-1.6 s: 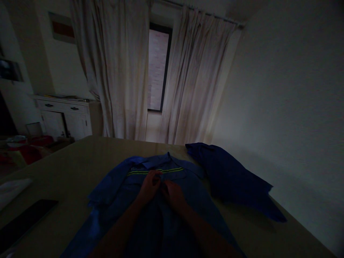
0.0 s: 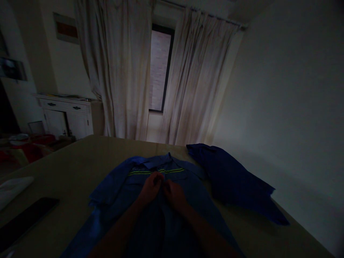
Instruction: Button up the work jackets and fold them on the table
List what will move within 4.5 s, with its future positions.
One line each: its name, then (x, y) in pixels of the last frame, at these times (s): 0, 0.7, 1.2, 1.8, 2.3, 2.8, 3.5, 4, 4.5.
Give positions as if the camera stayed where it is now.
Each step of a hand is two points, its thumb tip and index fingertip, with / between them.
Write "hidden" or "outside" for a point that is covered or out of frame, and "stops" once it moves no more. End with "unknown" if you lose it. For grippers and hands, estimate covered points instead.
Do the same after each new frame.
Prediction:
blue work jacket with yellow stripes: (160, 210) (160, 209) (161, 211) (161, 210) (161, 209) (156, 199) (155, 194) (154, 193) (153, 202)
left hand: (161, 180)/(163, 179) (161, 180)/(163, 178) (162, 181)/(163, 178) (159, 178)/(161, 175) (161, 177)/(163, 174) (142, 161)/(145, 159) (145, 149)/(143, 149) (148, 153)/(149, 152) (151, 174)/(150, 166)
right hand: (164, 187)/(163, 187) (163, 190)/(163, 187) (163, 186)/(162, 189) (163, 187)/(161, 187) (165, 183)/(164, 185) (163, 191)/(161, 190) (157, 194)/(159, 176) (157, 190)/(162, 177) (156, 189)/(160, 178)

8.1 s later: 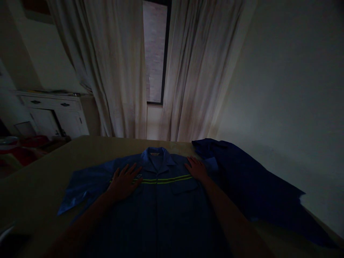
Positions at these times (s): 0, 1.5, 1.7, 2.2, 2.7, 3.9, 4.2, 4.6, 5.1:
blue work jacket with yellow stripes: (156, 219) (157, 228) stops
left hand: (139, 178)/(141, 168) (155, 200)/(158, 204) (155, 200)/(157, 204) (156, 201)/(157, 204) (155, 201)/(157, 204) (153, 202)/(157, 204) (152, 201)/(157, 204) (155, 198)/(156, 195) (154, 204)/(160, 198)
right hand: (186, 163)/(188, 157) (161, 199)/(159, 200) (162, 194)/(160, 196) (165, 192)/(161, 191) (162, 198)/(160, 194) (161, 200)/(157, 200) (161, 200)/(158, 200) (160, 202)/(158, 202) (160, 198)/(159, 199)

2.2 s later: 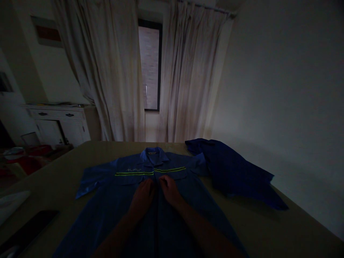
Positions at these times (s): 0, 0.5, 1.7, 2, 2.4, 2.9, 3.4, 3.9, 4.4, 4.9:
left hand: (153, 187)/(154, 189) (153, 187)/(155, 189) (151, 188)/(155, 190) (150, 188)/(154, 190) (153, 185)/(153, 183) (152, 189)/(157, 185) (151, 188)/(155, 182) (152, 214)/(153, 214) (153, 214)/(155, 219) (151, 215)/(152, 219)
right hand: (160, 179)/(157, 179) (159, 184)/(157, 182) (158, 186)/(154, 186) (157, 186)/(155, 186) (156, 187)/(155, 188) (157, 185)/(156, 185) (158, 184)/(159, 187) (162, 216)/(161, 215) (158, 215)/(160, 217) (158, 220)/(157, 220)

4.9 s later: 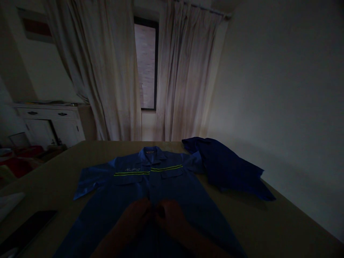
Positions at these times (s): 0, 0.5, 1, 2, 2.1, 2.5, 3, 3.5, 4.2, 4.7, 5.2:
blue work jacket with yellow stripes: (151, 200) (151, 200) (151, 199) (152, 200) (153, 199) (152, 201) (153, 200) (152, 195) stops
left hand: (149, 211)/(150, 215) (151, 212)/(149, 216) (149, 212)/(147, 218) (147, 213)/(150, 201) (148, 213)/(152, 201) (154, 213)/(151, 214) (153, 213)/(152, 212) (156, 197)/(158, 183) (147, 199)/(150, 202) (152, 232)/(154, 226) (152, 233)/(150, 231)
right hand: (157, 215)/(156, 215) (156, 215)/(154, 213) (157, 218)/(153, 215) (154, 217)/(153, 215) (154, 215)/(153, 214) (156, 211)/(154, 211) (157, 208)/(155, 209) (157, 190)/(155, 193) (155, 228)/(158, 222) (161, 220)/(159, 219) (156, 237)/(160, 235)

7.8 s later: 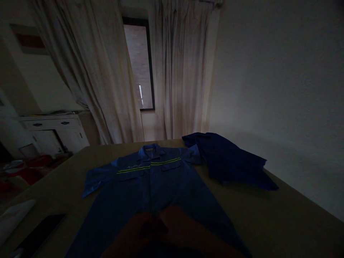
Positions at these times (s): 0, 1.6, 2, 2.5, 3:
blue work jacket with yellow stripes: (150, 193) (150, 193) (150, 193) (149, 194) (149, 201)
right hand: (158, 238)/(161, 229) (155, 232)/(156, 225) (155, 230)/(155, 223) (155, 224)/(154, 221) (157, 210)/(158, 211)

